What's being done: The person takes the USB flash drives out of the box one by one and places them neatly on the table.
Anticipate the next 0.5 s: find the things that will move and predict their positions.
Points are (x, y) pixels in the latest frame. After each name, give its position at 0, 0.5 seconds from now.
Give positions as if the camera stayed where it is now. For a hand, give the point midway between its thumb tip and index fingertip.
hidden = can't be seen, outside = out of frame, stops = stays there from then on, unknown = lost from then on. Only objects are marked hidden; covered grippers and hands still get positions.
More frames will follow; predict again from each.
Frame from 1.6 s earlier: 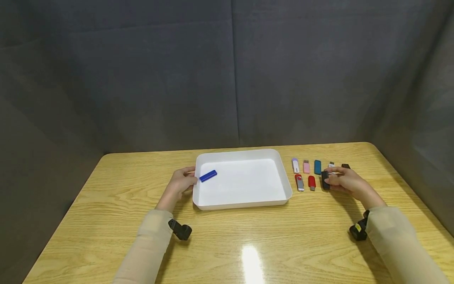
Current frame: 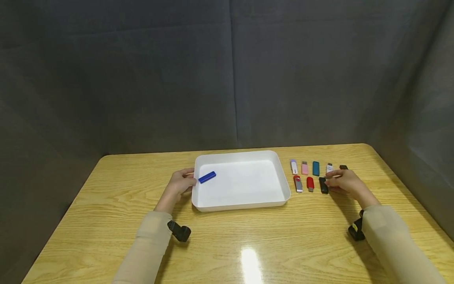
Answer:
right hand: (321, 177) (296, 158)

